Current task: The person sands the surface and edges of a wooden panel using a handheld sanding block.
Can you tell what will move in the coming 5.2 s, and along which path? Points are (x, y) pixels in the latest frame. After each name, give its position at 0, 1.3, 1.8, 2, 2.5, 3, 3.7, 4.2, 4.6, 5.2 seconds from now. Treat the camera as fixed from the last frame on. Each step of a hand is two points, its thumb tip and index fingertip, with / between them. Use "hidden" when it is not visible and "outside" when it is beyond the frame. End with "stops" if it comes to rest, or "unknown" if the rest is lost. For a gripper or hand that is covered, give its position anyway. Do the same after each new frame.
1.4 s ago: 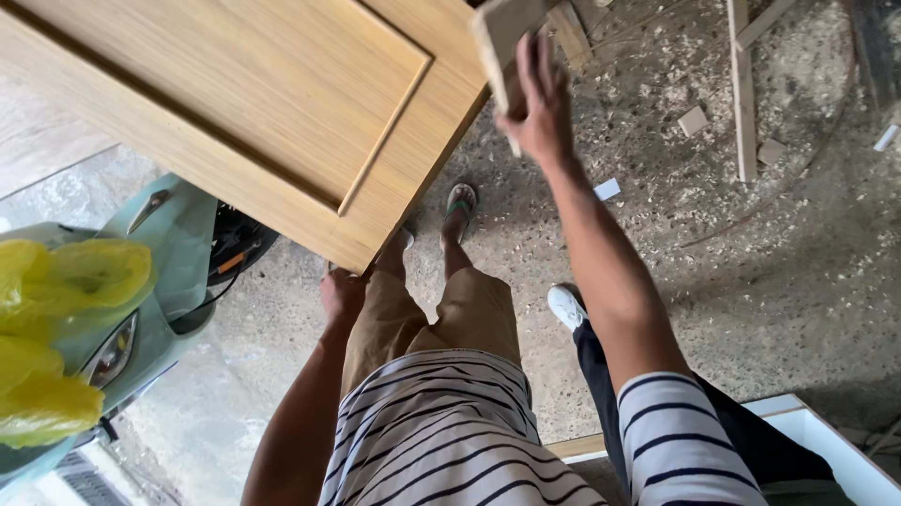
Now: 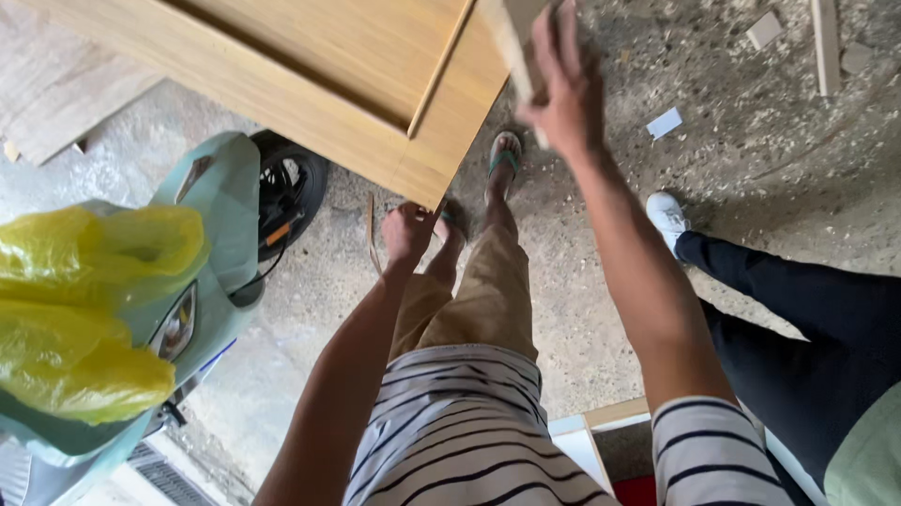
wooden cabinet door panel: (310, 63) (317, 54) (311, 70) (296, 34) outside stops
wooden sanding block: (521, 56) (446, 176) (480, 113) (459, 152) (511, 64) outside (549, 72) outside (633, 117) outside
wide brown veneer strip: hidden hidden hidden hidden (498, 171) (519, 196) (523, 145) hidden outside outside
left hand: (441, 204)/(427, 216) (440, 213)/(433, 222) (441, 205)/(430, 220) (445, 203)/(430, 227) (448, 225)/(444, 228) (416, 285)/(423, 272) (193, 149)/(175, 184) outside outside outside/(514, 22)
right hand: (519, 103)/(548, 6) (487, 198)/(435, 178) (477, 157)/(485, 103) (472, 160)/(458, 152) (522, 107)/(506, 63) outside (564, 128)/(536, 69) outside (605, 165)/(651, 96) outside

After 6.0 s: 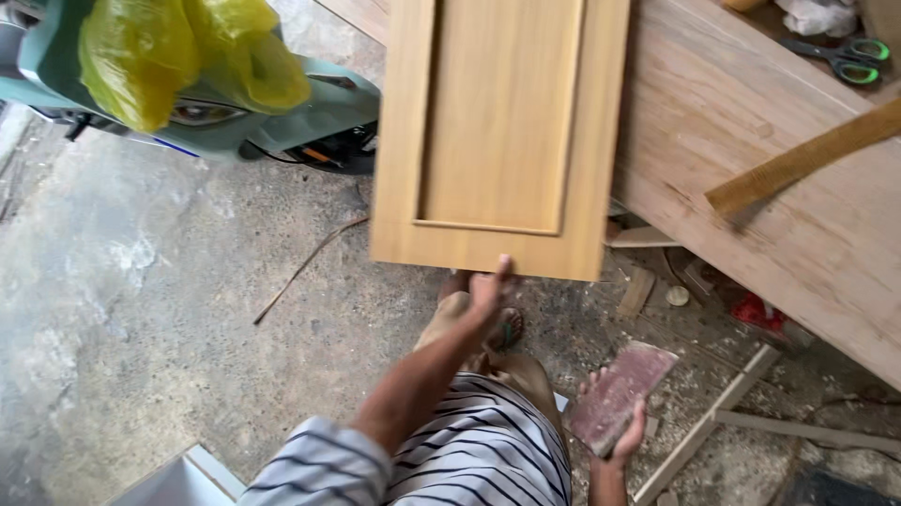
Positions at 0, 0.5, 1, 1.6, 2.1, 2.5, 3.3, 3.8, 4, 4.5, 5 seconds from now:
wooden cabinet door panel: (500, 112) (431, 175) (431, 166) (418, 147) (427, 115) (412, 120) (432, 115) (418, 117) (421, 116) (426, 117) (428, 112)
wooden sanding block: (621, 398) (576, 379) (564, 278) (565, 284) (581, 290) (558, 298) (567, 274) (570, 265) (566, 315) (579, 288) (585, 289)
left hand: (505, 255)/(503, 281) (471, 266)/(456, 275) (485, 262)/(468, 271) (472, 260)/(453, 267) (472, 262)/(459, 266) (470, 257)/(457, 261) (482, 256)/(471, 261) (472, 256)/(462, 263) (477, 257)/(465, 265) (480, 256)/(467, 263) (480, 263)/(459, 277)
right hand: (623, 382)/(605, 358) (587, 376)/(581, 364) (565, 279)/(574, 264) (561, 283)/(569, 275) (583, 275)/(588, 262) (563, 286)/(558, 284) (571, 266)/(578, 255) (570, 259)/(574, 251) (571, 302)/(569, 295) (577, 277)/(585, 269) (588, 273)/(589, 267)

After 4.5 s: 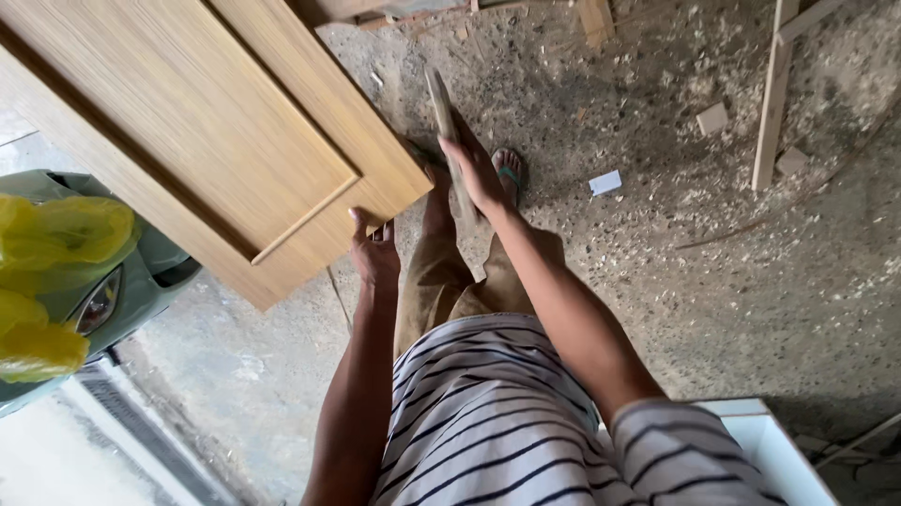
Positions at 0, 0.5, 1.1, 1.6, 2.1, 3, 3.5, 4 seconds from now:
wooden cabinet door panel: (190, 126) (187, 125) (192, 118) (196, 136) (181, 143) (170, 144) (188, 145) (200, 167)
wooden sanding block: (452, 143) (451, 144) (633, 249) (488, 215) (468, 206) (475, 178) (632, 284) (612, 264)
left hand: (351, 207)/(362, 212) (356, 214)/(373, 227) (440, 176)/(441, 175) (417, 211)/(427, 209) (414, 214)/(419, 216) (417, 222)/(413, 215) (434, 179)/(439, 174) (304, 261)/(289, 252)
right hand: (431, 143)/(445, 111) (427, 135)/(438, 111) (624, 229)/(641, 215) (472, 214)/(483, 177) (443, 199)/(454, 169) (462, 162)/(478, 146) (637, 267)/(642, 260) (625, 249)/(607, 245)

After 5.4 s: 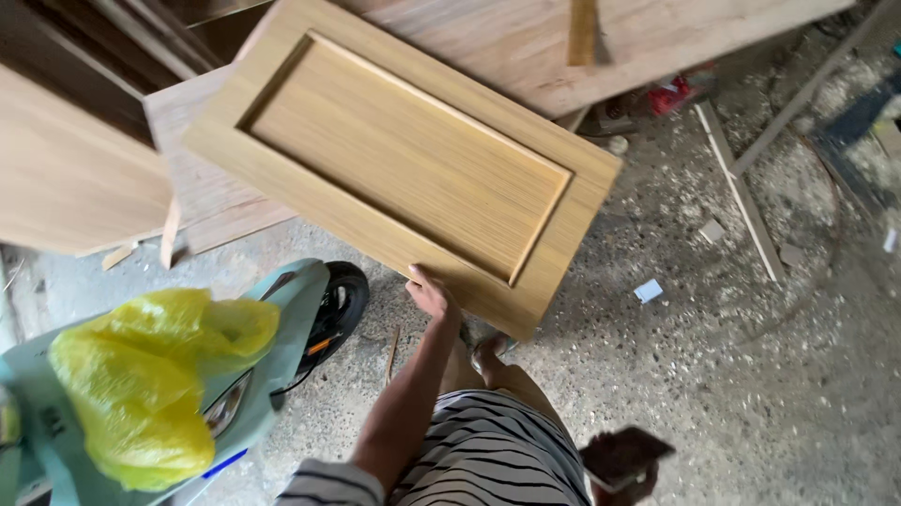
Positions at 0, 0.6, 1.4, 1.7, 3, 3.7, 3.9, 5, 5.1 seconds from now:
wooden cabinet door panel: (404, 159) (450, 152) (480, 172) (485, 173) (493, 170) (497, 172) (494, 168) (464, 160) (463, 163)
wooden sanding block: (624, 458) (566, 353) (532, 330) (596, 366) (560, 332) (560, 347) (607, 348) (513, 305) (514, 318)
left hand: (411, 268)/(425, 279) (453, 257)/(447, 267) (461, 252)/(456, 261) (457, 256)/(457, 270) (466, 257)/(457, 264) (473, 260)/(457, 258) (464, 258)/(452, 257) (450, 252)/(449, 250) (454, 254)/(451, 252)
right hand: (650, 501)/(629, 478) (573, 345)/(575, 344) (525, 337)/(535, 338) (593, 354)/(608, 374) (543, 318)/(572, 324) (553, 331)/(570, 341) (601, 332)/(611, 349) (504, 290)/(535, 307) (502, 290)/(524, 308)

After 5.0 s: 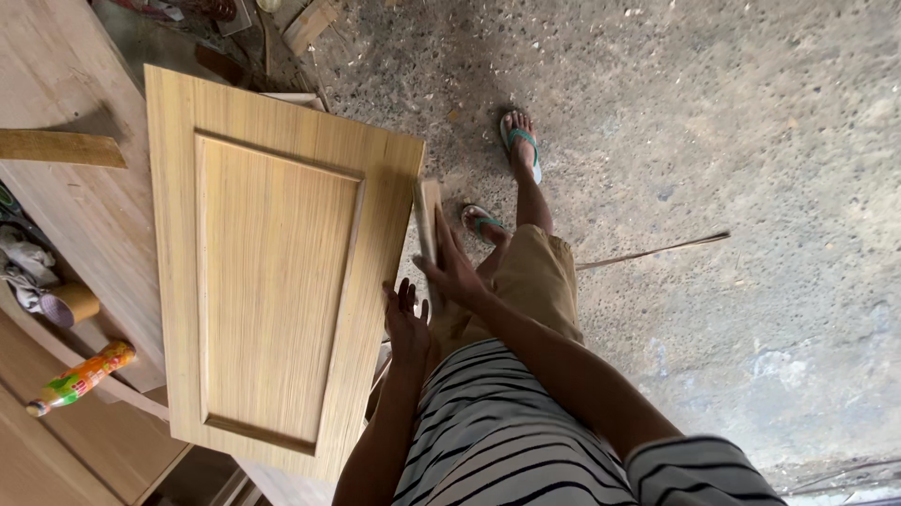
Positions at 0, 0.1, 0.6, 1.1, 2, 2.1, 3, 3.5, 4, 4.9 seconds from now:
wooden cabinet door panel: (275, 288) (277, 290) (271, 299) (242, 327) (213, 358) (216, 358) (260, 397) outside outside (177, 475)
wooden sanding block: (429, 246) (452, 231) (462, 213) (453, 232) (77, 62) (56, 33) (51, 49) stops
left hand: (387, 289)/(389, 281) (387, 288)/(391, 280) (386, 288)/(392, 281) (383, 293)/(392, 281) (418, 283)/(384, 295) (372, 328)/(385, 316) (378, 387)/(380, 349) outside outside (162, 324)/(183, 317)
right hand: (410, 259)/(436, 204) (417, 247)/(442, 212) (443, 219)/(463, 189) (446, 244)/(430, 215) (99, 96)/(48, 38) (87, 69)/outside (176, 297)/(164, 266) outside (157, 425)/(211, 370) (376, 414)/(383, 419)

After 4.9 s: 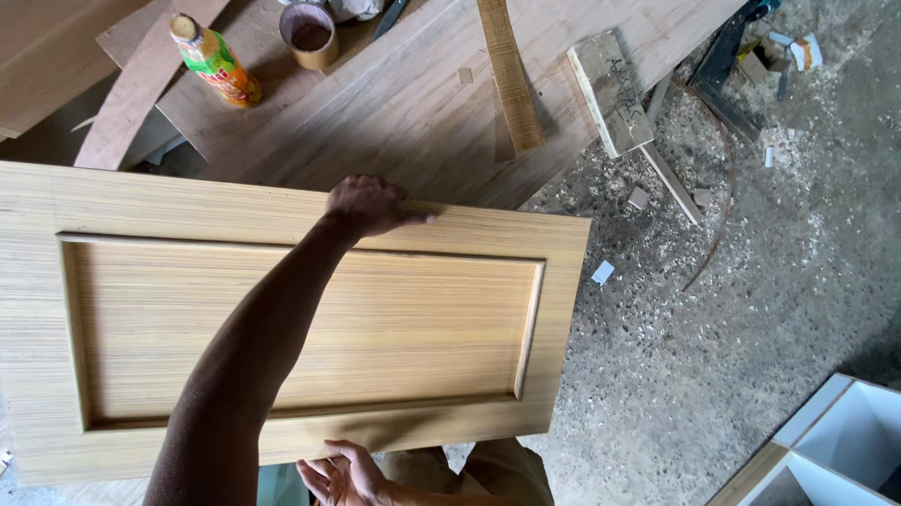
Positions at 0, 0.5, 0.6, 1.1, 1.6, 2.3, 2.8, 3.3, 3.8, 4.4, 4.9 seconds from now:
wooden cabinet door panel: (303, 330) (313, 308) (311, 310) (299, 331) (371, 379) (353, 376) (370, 416) stops
wide brown veneer strip: (507, 67) (507, 67) (507, 67) (507, 67) (507, 67) (507, 67) (507, 67) outside (487, 105) (586, 339) (568, 320)
left hand: (434, 220)/(400, 206) (433, 187)/(400, 184) (429, 192)/(398, 180) (425, 263)/(420, 261) (495, 440)/(490, 443) (474, 443)/(468, 441) (548, 495)/(551, 479) outside (499, 461)/(452, 400) (579, 492)/(579, 477) (543, 459)/(532, 450)
right hand: (324, 443)/(313, 451) (391, 417)/(388, 411) (457, 373)/(465, 355) (527, 345)/(577, 300) (545, 317)/(541, 309) (563, 274)/(562, 252) (531, 187)/(522, 146) (838, 1)/outside outside (594, 235)/(585, 224) (582, 222)/(574, 225)

